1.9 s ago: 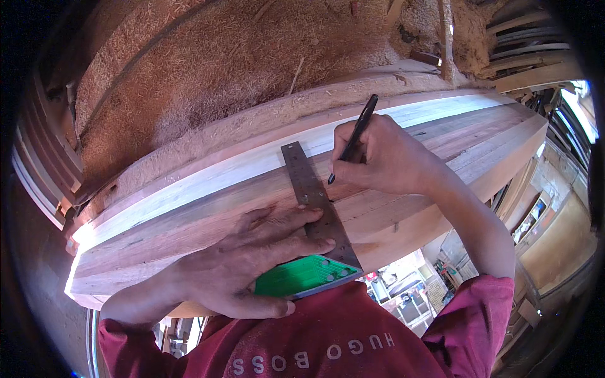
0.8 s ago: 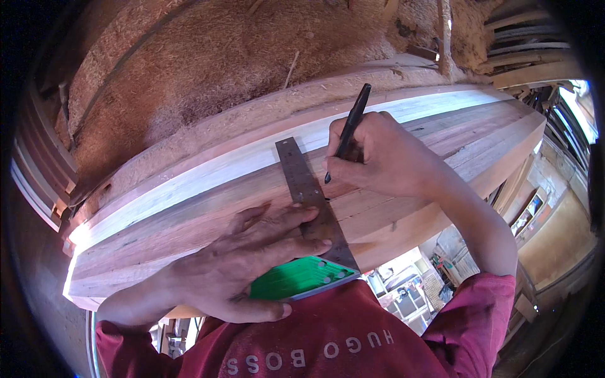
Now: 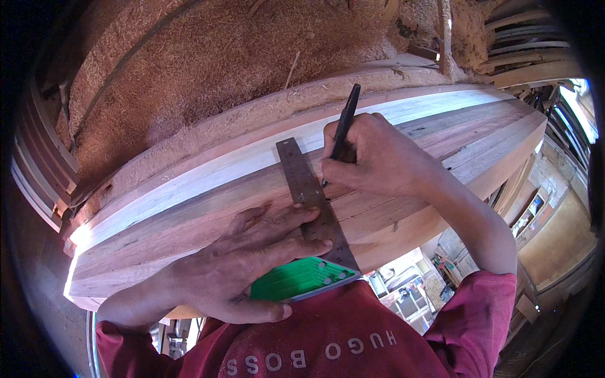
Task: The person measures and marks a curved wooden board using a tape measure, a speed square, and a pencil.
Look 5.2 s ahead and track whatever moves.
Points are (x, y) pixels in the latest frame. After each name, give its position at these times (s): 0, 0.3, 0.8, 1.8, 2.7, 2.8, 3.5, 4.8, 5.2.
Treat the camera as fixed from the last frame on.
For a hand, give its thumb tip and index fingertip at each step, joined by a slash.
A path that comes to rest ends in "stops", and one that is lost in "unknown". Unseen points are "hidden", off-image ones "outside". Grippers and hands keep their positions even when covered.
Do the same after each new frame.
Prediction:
black pen: (341, 134) (341, 132) (334, 138) (340, 136) (360, 119) (365, 111) (336, 87) (336, 85) (316, 118)
right hand: (325, 167)/(339, 161) (327, 162)/(336, 157) (317, 162)/(324, 154) (325, 170)/(339, 164) (325, 163)/(336, 154) (326, 154)/(336, 146) (322, 112)/(323, 108) (323, 107)/(322, 100) (309, 137)/(310, 132)

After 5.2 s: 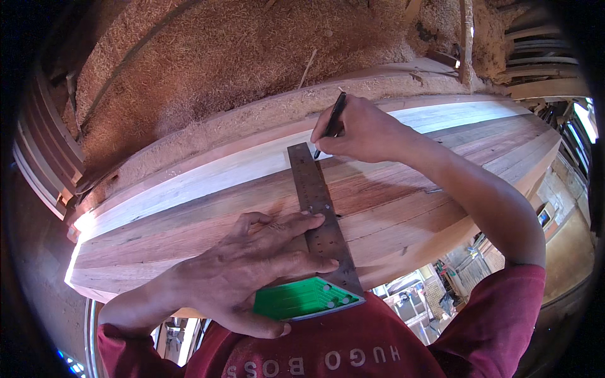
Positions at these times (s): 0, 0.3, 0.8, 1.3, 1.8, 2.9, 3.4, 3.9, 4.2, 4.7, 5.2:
black pen: (330, 125) (330, 127) (330, 127) (335, 105) (328, 114) (327, 128) (328, 100) outside (482, 13) (346, 100) (322, 117)
left hand: (280, 329)/(335, 264) (279, 332)/(332, 266) (276, 330)/(331, 265) (285, 333)/(326, 252) (280, 332)/(318, 225) stops
right hand: (322, 144)/(323, 139) (321, 146)/(324, 143) (321, 146)/(325, 142) (322, 127)/(327, 125) (321, 131)/(323, 126) (318, 144)/(324, 139) (318, 117)/(323, 114) outside (469, 7)/(467, 12) (333, 114)/(337, 112) (314, 132)/(320, 128)

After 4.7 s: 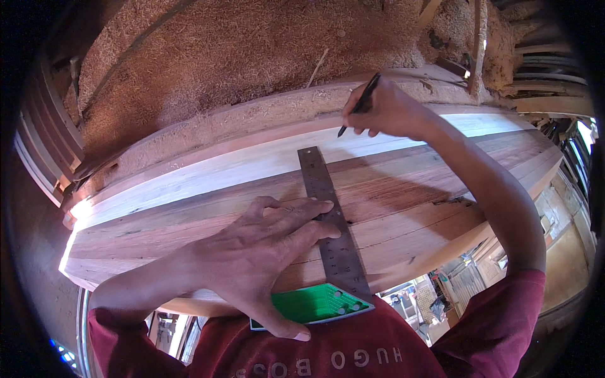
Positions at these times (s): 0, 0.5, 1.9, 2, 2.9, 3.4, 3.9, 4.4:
black pen: (359, 104) (333, 119) (326, 108) stops
right hand: (346, 117)/(349, 116) (324, 134)/(330, 130) (315, 126)/(319, 123) stops

